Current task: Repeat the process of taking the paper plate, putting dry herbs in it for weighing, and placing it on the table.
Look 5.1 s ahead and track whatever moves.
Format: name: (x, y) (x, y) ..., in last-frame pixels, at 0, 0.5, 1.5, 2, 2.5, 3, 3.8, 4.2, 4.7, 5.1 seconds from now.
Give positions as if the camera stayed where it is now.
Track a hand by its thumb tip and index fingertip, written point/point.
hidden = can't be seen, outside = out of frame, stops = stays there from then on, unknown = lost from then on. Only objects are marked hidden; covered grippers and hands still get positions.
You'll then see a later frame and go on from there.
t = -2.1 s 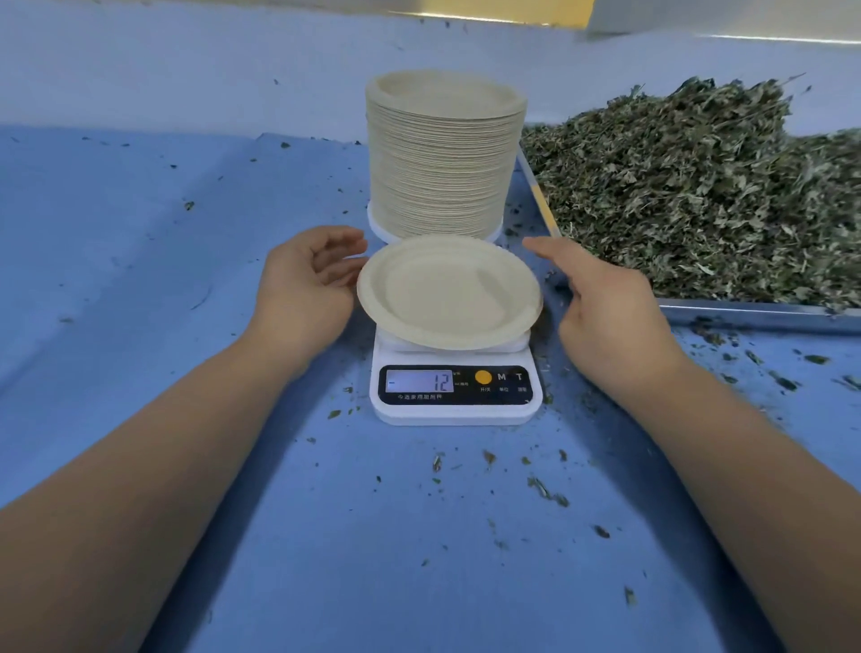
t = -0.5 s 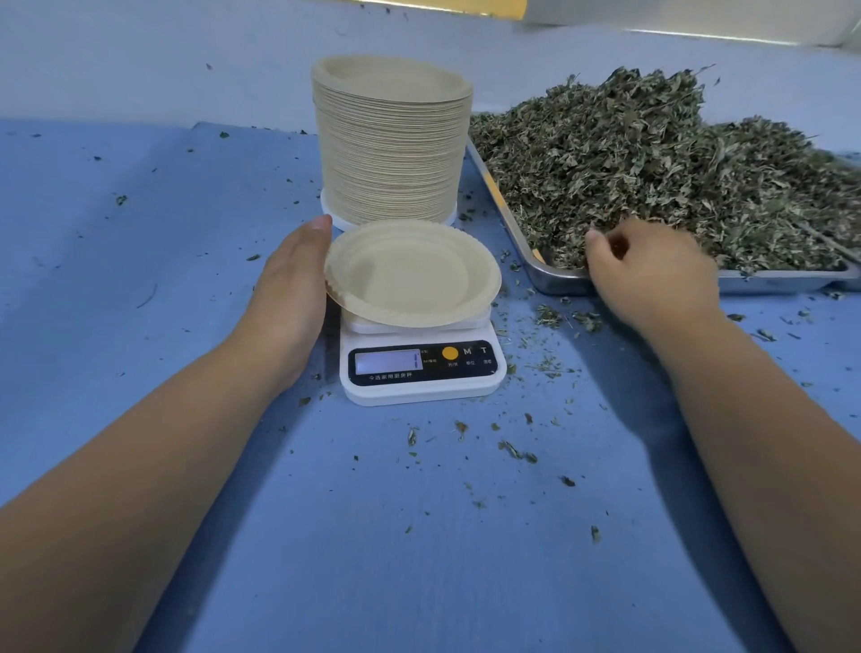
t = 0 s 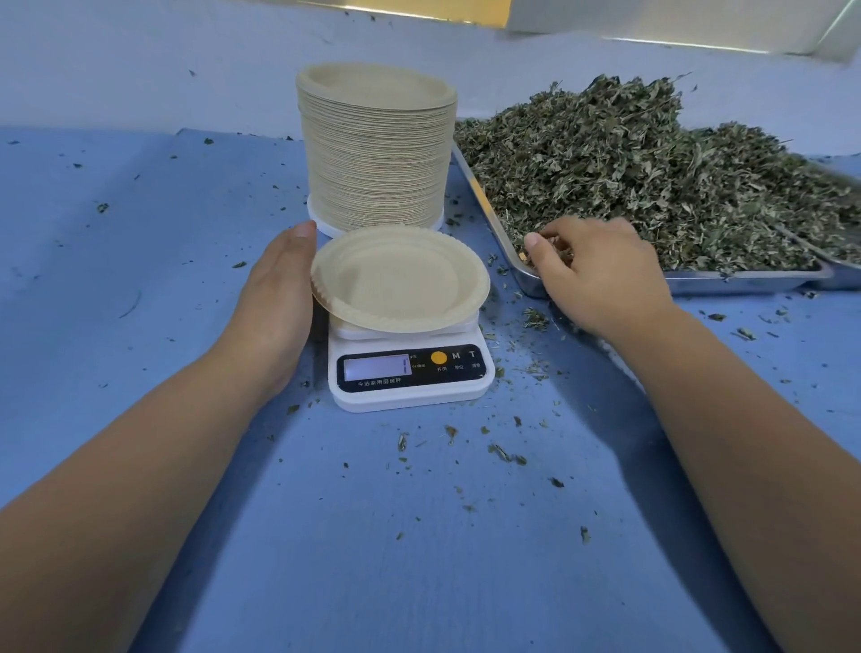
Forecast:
handful of dried herbs: hidden hidden (532, 228) (533, 180) (390, 278) (400, 277) stops
handful of dried herbs: hidden hidden hidden hidden hidden hidden hidden (524, 226) (541, 179) (434, 151)
left hand: (300, 230)/(313, 220) (293, 234)/(311, 224) (301, 230)/(316, 222) (298, 235)/(316, 227) (304, 230)/(330, 225) (303, 232)/(330, 232) (297, 234)/(322, 234) stops
right hand: (534, 231)/(546, 236) (475, 204)/(488, 230) (520, 209)/(548, 247) (522, 151)/(533, 197) (355, 209)/(386, 238) (493, 209)/(516, 217) (580, 222)/(561, 227) (524, 246)/(523, 215) (536, 183)/(540, 175) (412, 166)/(406, 141)

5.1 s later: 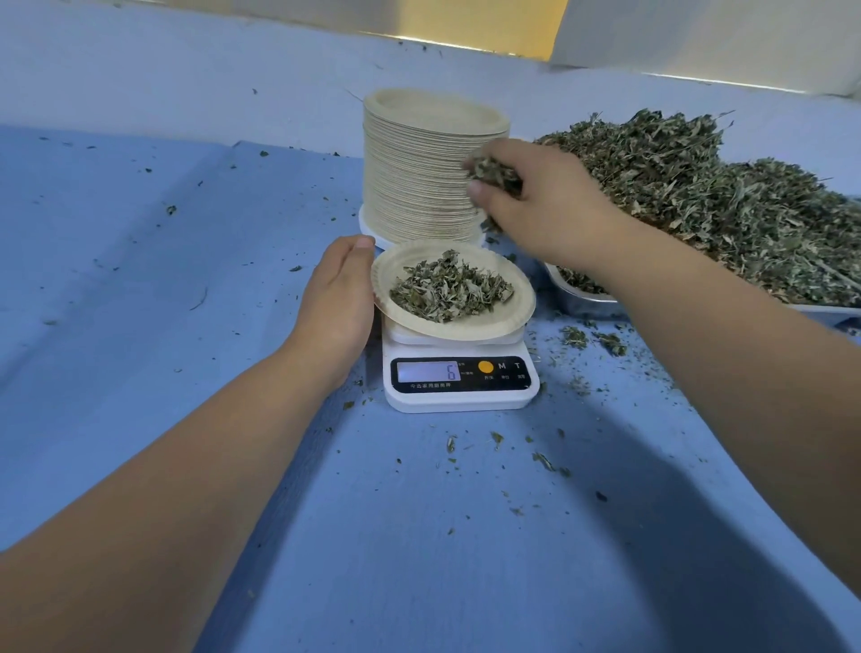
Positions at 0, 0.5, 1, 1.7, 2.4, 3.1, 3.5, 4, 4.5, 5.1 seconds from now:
handful of dried herbs: (492, 174) (428, 245) (458, 216) (471, 221) (484, 211) hidden hidden hidden hidden hidden
pinch of dried herbs: hidden hidden hidden hidden hidden hidden (453, 229) (483, 197) hidden hidden
left hand: (358, 244)/(382, 248) (364, 241)/(390, 238) (382, 244)/(409, 232) (389, 240)/(405, 223) (385, 242)/(400, 230) (381, 242)/(404, 232) (376, 241)/(403, 234) (374, 241)/(403, 237) (381, 246)/(412, 231) (413, 261)/(437, 242)
right hand: (471, 186)/(465, 164) (423, 245)/(394, 243) (438, 233)/(434, 212) (427, 219)/(455, 243) (479, 192)/(474, 208) (432, 233)/(432, 210) (427, 215)/(429, 220) (470, 175)/(463, 186) (591, 251)/(574, 253) (472, 257)/(456, 258)

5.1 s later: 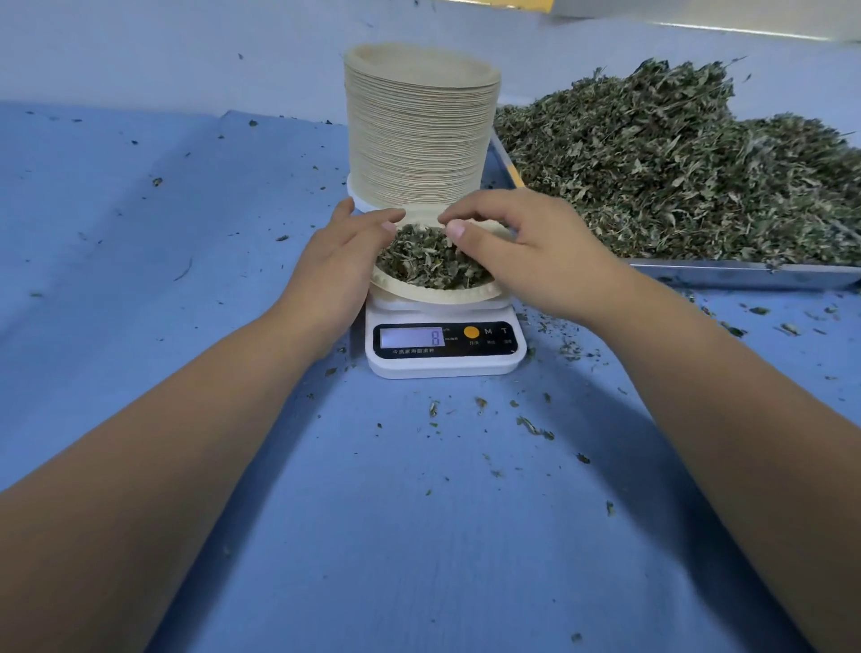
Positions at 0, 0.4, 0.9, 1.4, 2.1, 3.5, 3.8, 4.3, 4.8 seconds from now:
beige paper plate: (440, 259) (440, 259) (440, 259) (440, 259) (441, 255) outside outside hidden hidden
pinch of dried herbs: hidden (451, 229) (463, 172) hidden hidden hidden hidden hidden hidden
left hand: (394, 224)/(420, 203) (382, 221)/(402, 201) (381, 220)/(403, 198) (381, 218)/(404, 203) (374, 217)/(382, 195) unknown
right hand: (454, 217)/(439, 220) (432, 232)/(416, 230) (472, 157)/(465, 144) (612, 188)/(598, 173) (492, 209)/(520, 219) outside outside outside outside

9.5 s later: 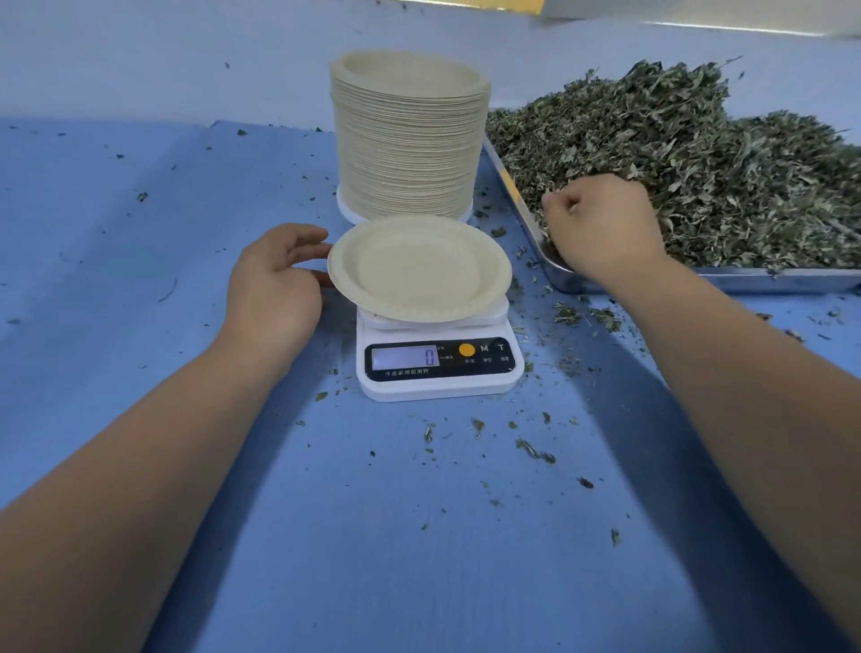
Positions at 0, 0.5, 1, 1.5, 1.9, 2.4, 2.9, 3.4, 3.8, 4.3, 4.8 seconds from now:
handful of dried herbs: (565, 209) (531, 110) (399, 266) (399, 266) (399, 266) (399, 266) (399, 266) hidden hidden hidden hidden
handful of dried herbs: hidden hidden hidden hidden hidden (569, 209) (435, 248) (448, 269) stops
left hand: (289, 298)/(324, 238) (285, 298)/(317, 238) (294, 289)/(320, 243) (278, 251)/(308, 251) (270, 247)/(301, 242) (277, 254)/(310, 250) (291, 244)/(321, 251) (292, 244)/(324, 252) (292, 244)/(324, 253) stops
right hand: (555, 186)/(581, 227) (516, 90)/(549, 135) (410, 116)/(409, 138) (523, 221)/(559, 250) (528, 219)/(556, 247) (549, 189)/(560, 214) (405, 189)/(416, 202) (532, 214)/(559, 244) (532, 216)/(565, 252) (557, 187)/(572, 225) (565, 175)/(572, 212)

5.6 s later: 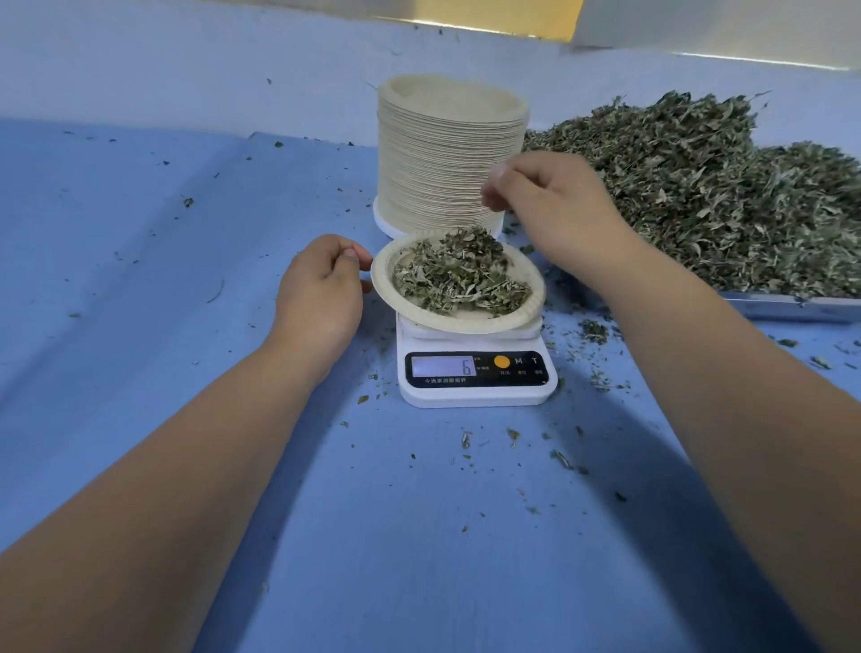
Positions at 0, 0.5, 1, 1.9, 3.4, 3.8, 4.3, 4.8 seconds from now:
beige paper plate: (457, 280) (457, 280) (457, 280) (457, 280) (457, 280) (460, 280) (301, 293) outside
left hand: (340, 255)/(368, 263) (345, 260)/(368, 266) (344, 260)/(368, 267) (345, 264)/(368, 266) (333, 247)/(350, 255) (368, 268)/(350, 289) (186, 291)/(209, 290) outside
right hand: (497, 166)/(484, 199) (551, 240)/(540, 253) (477, 210)/(470, 199) (601, 217)/(604, 209) (577, 224)/(564, 223) (530, 259)/(524, 243) (382, 288)/(362, 286) outside

